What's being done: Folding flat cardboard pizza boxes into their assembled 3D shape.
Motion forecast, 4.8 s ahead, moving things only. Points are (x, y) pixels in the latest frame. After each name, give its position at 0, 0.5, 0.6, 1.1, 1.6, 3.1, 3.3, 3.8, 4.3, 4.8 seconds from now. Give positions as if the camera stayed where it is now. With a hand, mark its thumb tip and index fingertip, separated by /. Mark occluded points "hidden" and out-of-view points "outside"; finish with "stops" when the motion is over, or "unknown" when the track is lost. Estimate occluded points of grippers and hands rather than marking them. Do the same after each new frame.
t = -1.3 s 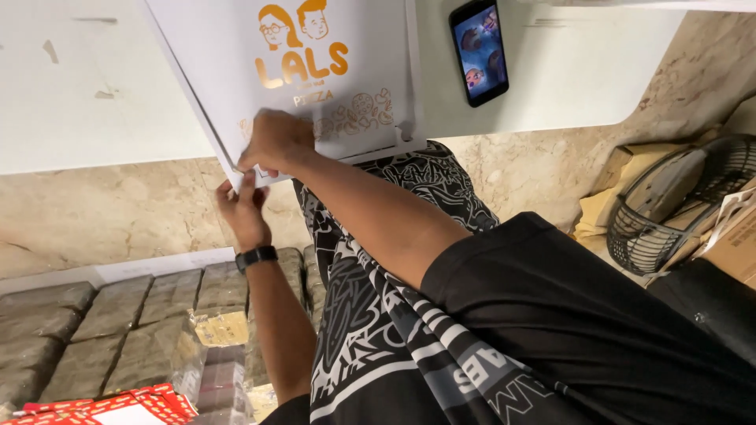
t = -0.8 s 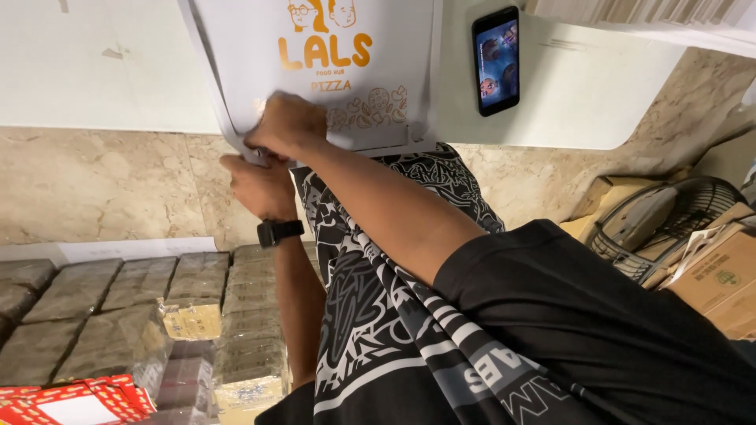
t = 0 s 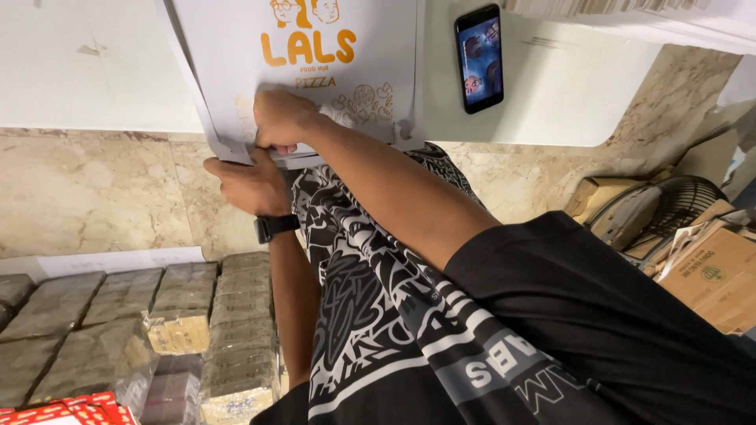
white LALS pizza box: (307, 42) (315, 47) (316, 47) (309, 37) (265, 36) (301, 14) (300, 13) (304, 18) (292, 10) (322, 13)
left hand: (253, 156)/(229, 163) (257, 150)/(266, 163) (262, 149)/(263, 166) (257, 162)/(245, 164) (172, 177)/(144, 170) (380, 129)/(375, 37) (374, 127)/(369, 30) (366, 115)/(368, 33) (191, 123)/(150, 101) (240, 112)/(227, 120)
right hand: (263, 147)/(275, 152) (231, 144)/(252, 147) (236, 143)/(251, 148) (231, 141)/(250, 143) outside (365, 140)/(362, 157) (360, 142)/(361, 153) (370, 147)/(368, 167) (396, 149)/(407, 140) (256, 111)/(264, 126)

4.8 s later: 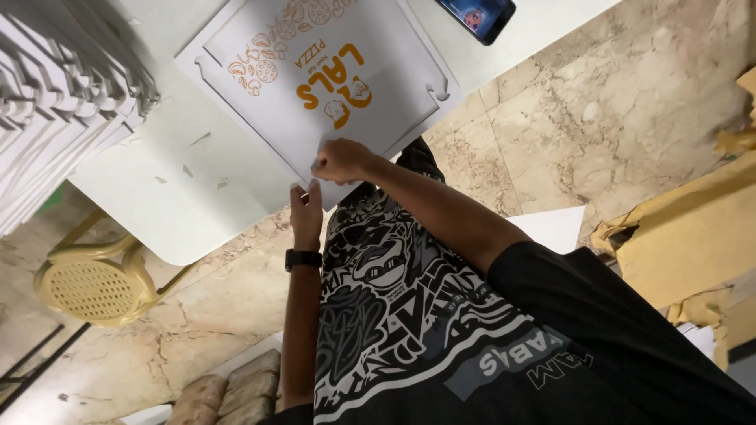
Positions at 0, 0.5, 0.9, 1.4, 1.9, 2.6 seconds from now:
left hand: (313, 180)/(311, 189) (318, 172)/(317, 188) (330, 195)/(326, 205) (334, 205)/(334, 212) (329, 186)/(326, 203) (319, 181)/(337, 190)
right hand: (320, 172)/(330, 179) (331, 189)/(344, 182) (325, 190)/(340, 181) (330, 190)/(341, 183) (332, 179)/(340, 175) (328, 183)/(341, 172)

